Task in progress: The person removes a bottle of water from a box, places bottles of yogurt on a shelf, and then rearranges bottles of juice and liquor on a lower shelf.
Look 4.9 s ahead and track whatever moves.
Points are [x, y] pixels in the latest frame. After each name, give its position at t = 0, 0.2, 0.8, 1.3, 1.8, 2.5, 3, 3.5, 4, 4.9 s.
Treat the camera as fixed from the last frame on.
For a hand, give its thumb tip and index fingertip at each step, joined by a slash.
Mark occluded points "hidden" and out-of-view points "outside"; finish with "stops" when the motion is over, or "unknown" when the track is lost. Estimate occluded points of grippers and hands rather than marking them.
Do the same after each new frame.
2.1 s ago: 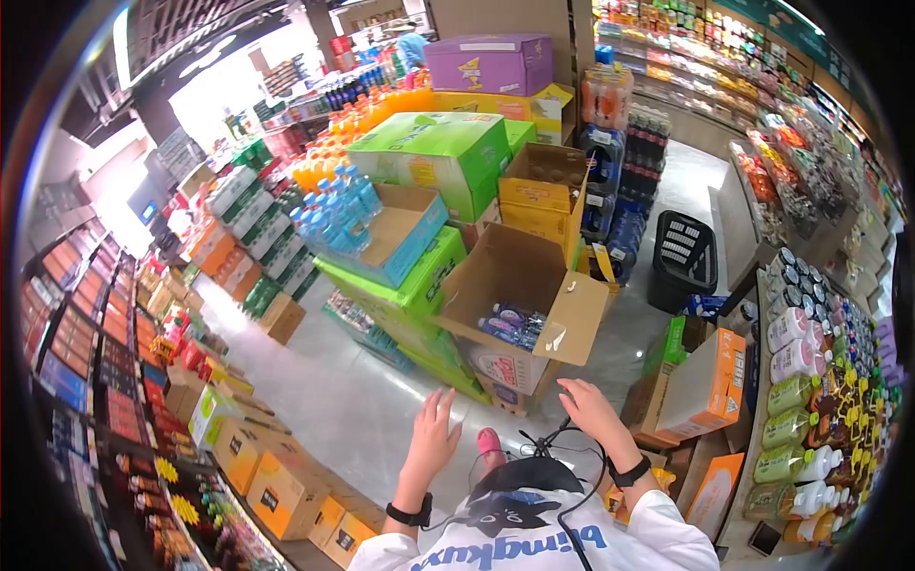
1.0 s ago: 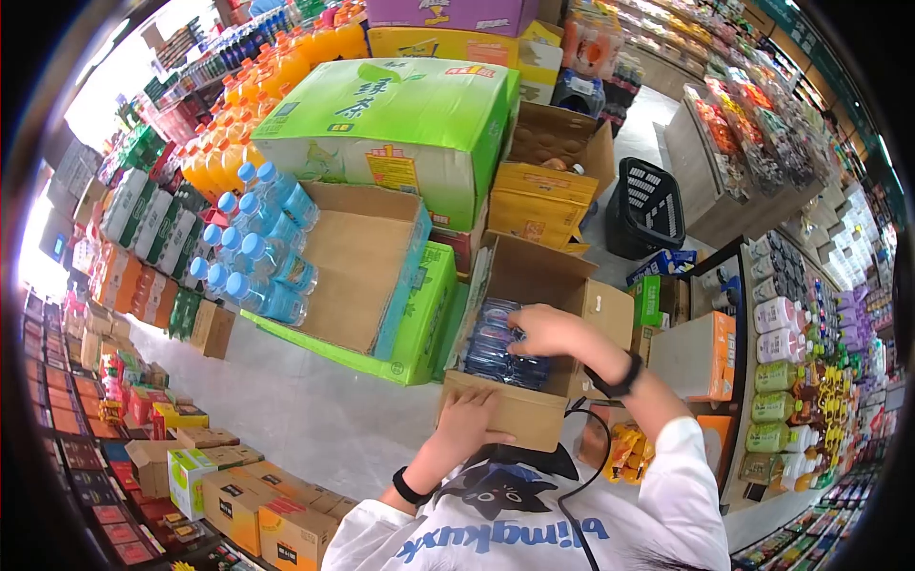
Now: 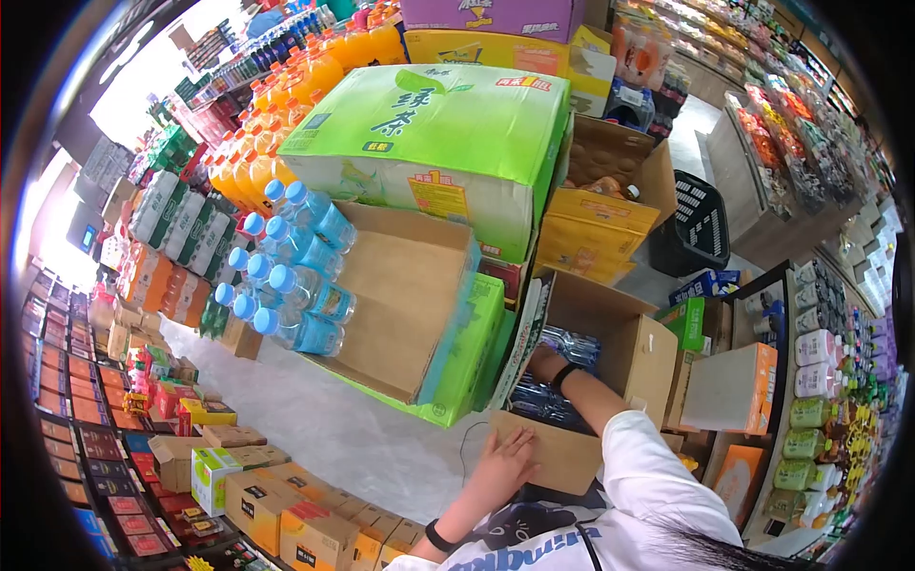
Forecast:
clear Ganten water bottle with white cap: hidden [534, 373] [647, 484] [626, 522] [617, 557] [624, 504] [620, 497] [617, 501] [555, 409] [545, 357]
open brown cardboard box of water bottles: [579, 374] [576, 377] [583, 375] [583, 375] [583, 375] [583, 375] [583, 375] [583, 375] [581, 394] [573, 382]
left hand: [536, 467]/[533, 440] [534, 467]/[531, 441] [600, 528]/[600, 447] [539, 505]/[616, 515] [553, 538]/[622, 520] [557, 514]/[596, 501] [586, 518]/[575, 475] [569, 518]/[575, 487] [543, 484]/[531, 471] [536, 499]/[533, 480]
right hand: [530, 368]/[521, 354] [552, 380]/[530, 339] [645, 516]/[675, 400] [726, 416]/[700, 407] [714, 461]/[688, 436] [654, 468]/[675, 408] [612, 490]/[615, 441] [596, 506]/[623, 430] [577, 419]/[558, 380] [539, 358]/[540, 350]

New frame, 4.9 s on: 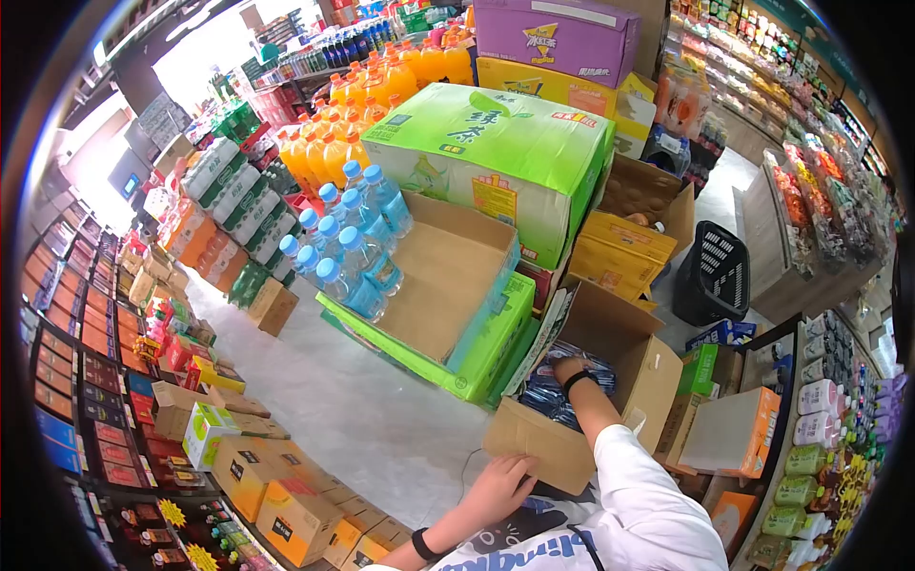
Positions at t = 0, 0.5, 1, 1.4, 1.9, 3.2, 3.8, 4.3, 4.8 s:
clear Ganten water bottle with white cap: [560, 368] [575, 367] [587, 361] [650, 385] hidden hidden hidden hidden hidden
left hand: [534, 480]/[534, 461] [540, 455]/[538, 441] [561, 467]/[565, 452] [600, 488]/[610, 472] [710, 507]/[716, 493] [750, 369]/[743, 351] [722, 317]/[707, 313] [730, 287]/[719, 279] [746, 304]/[738, 293]
right hand: [554, 369]/[556, 363] [558, 374]/[559, 369] [549, 366]/[549, 358] [673, 411]/[682, 393] [772, 478]/[776, 476] [800, 337]/[804, 329] [713, 221]/[705, 197] [715, 274]/[707, 261] [752, 321]/[754, 319]

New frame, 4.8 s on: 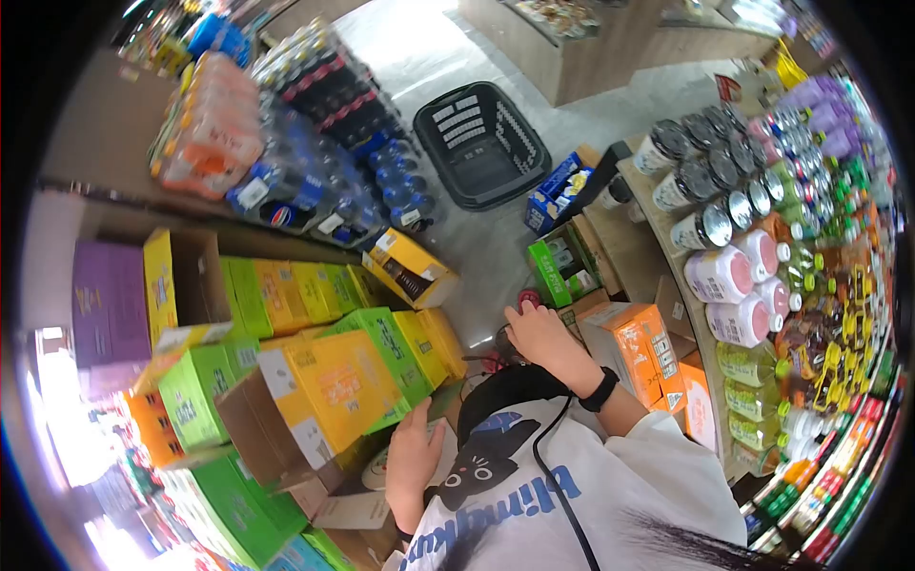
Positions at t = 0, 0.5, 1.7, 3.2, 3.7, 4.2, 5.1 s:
left hand: [441, 423]/[426, 402] [508, 353]/[494, 328] [582, 273]/[600, 250] [734, 287]/[768, 263] stops
right hand: [508, 331]/[512, 315] [566, 284]/[573, 258] [691, 361]/[701, 355] [753, 324]/[782, 314] [749, 321]/[785, 317] stops

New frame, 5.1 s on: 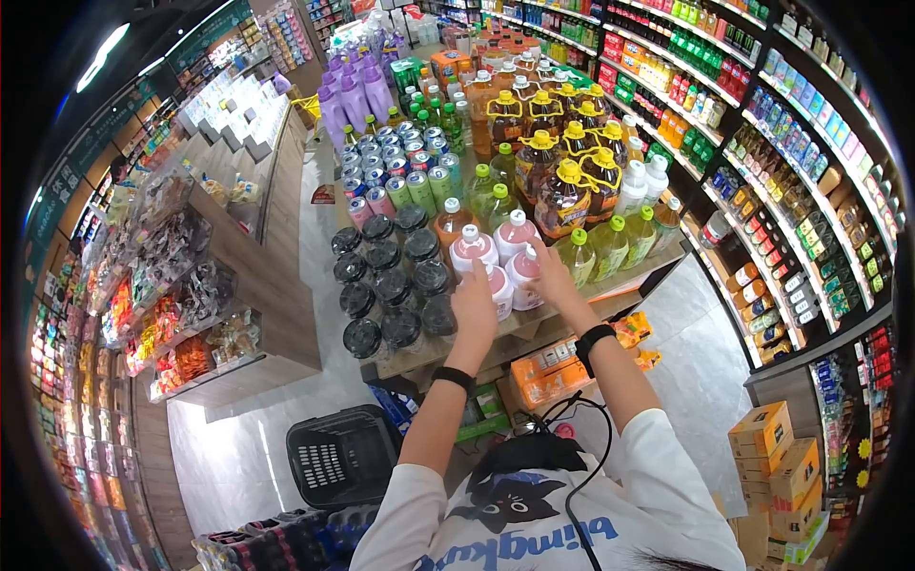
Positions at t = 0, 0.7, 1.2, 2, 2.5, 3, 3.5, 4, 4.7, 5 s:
left hand: [490, 302]/[474, 259] [481, 286]/[473, 261] [482, 290]/[475, 263] [485, 295]/[475, 263] [487, 294]/[474, 263] [485, 295]/[475, 263] [492, 305]/[474, 263] [492, 301]/[475, 261] [503, 307]/[481, 257] [546, 378]/[532, 359]
right hand: [527, 289]/[531, 242] [529, 235]/[521, 211] [526, 229]/[523, 218] [522, 218]/[520, 217] [532, 225]/[516, 208] [522, 236]/[525, 224] [517, 268]/[519, 258] [519, 278]/[517, 258] [680, 313]/[682, 312] [765, 359]/[767, 345]

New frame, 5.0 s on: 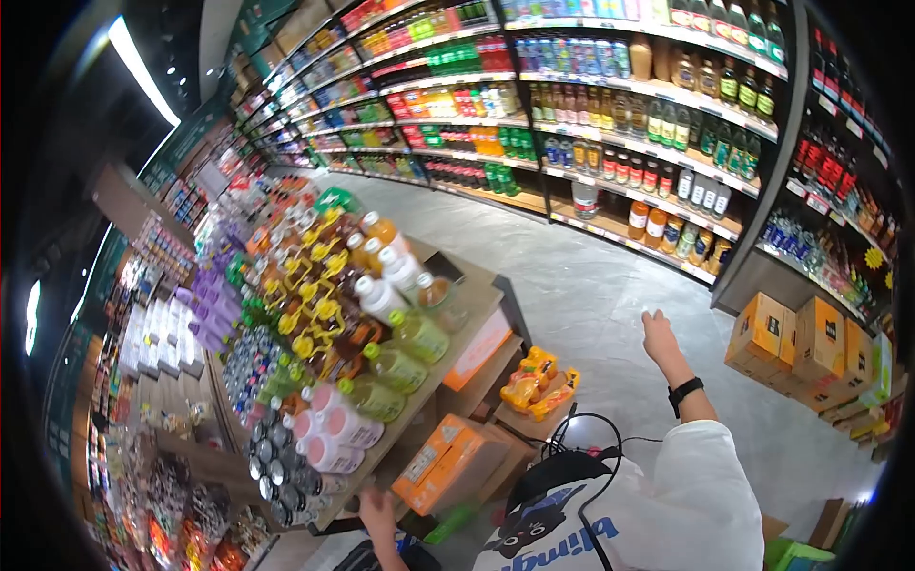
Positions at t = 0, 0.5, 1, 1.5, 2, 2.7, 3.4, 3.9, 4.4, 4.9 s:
left hand: [388, 500]/[373, 490] [507, 358]/[502, 369] [582, 284]/[580, 282] [641, 236]/[637, 235] [662, 205]/[659, 206] [690, 146]/[692, 142] [709, 129]/[708, 134] [704, 138]/[703, 142] [709, 134]/[706, 133] [710, 131]/[707, 131]
right hand: [652, 334]/[645, 317] [695, 413]/[700, 410] [707, 412]/[714, 412] [742, 347]/[745, 348] [754, 272]/[757, 272] [749, 201]/[753, 204] [739, 149]/[739, 150] [747, 150]/[746, 152] [754, 163]/[754, 164] [756, 166]/[756, 168]

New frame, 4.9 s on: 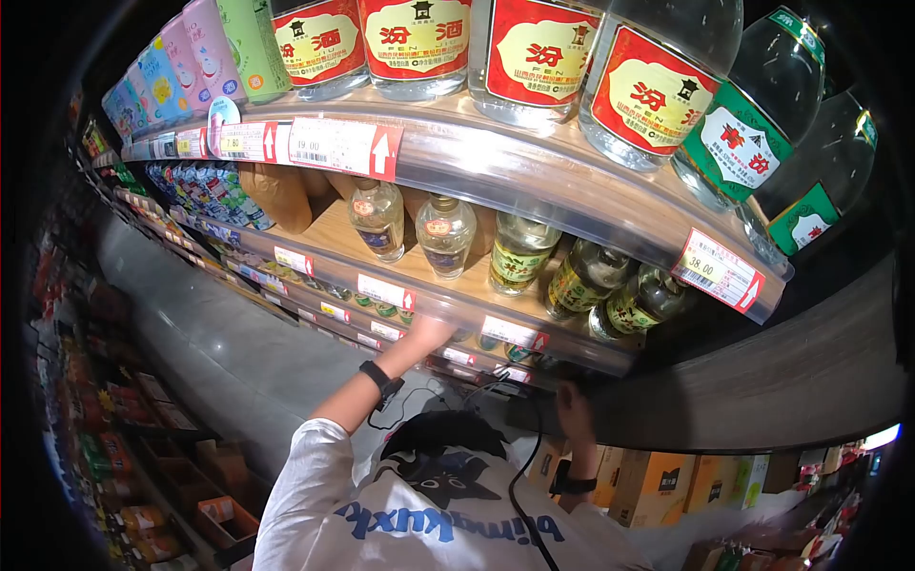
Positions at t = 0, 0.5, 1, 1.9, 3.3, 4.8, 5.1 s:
left hand: [460, 317]/[456, 312] [391, 358]/[386, 356] [217, 424]/[207, 412] [223, 467]/[216, 460] [225, 491]/[222, 487] [143, 386]/[144, 386] [137, 327]/[139, 323]
right hand: [558, 391]/[561, 384] [548, 383]/[551, 385] [246, 436]/[233, 433] [109, 502]/[110, 487] [122, 482]/[116, 484] [150, 271]/[150, 271] [153, 264]/[155, 262]

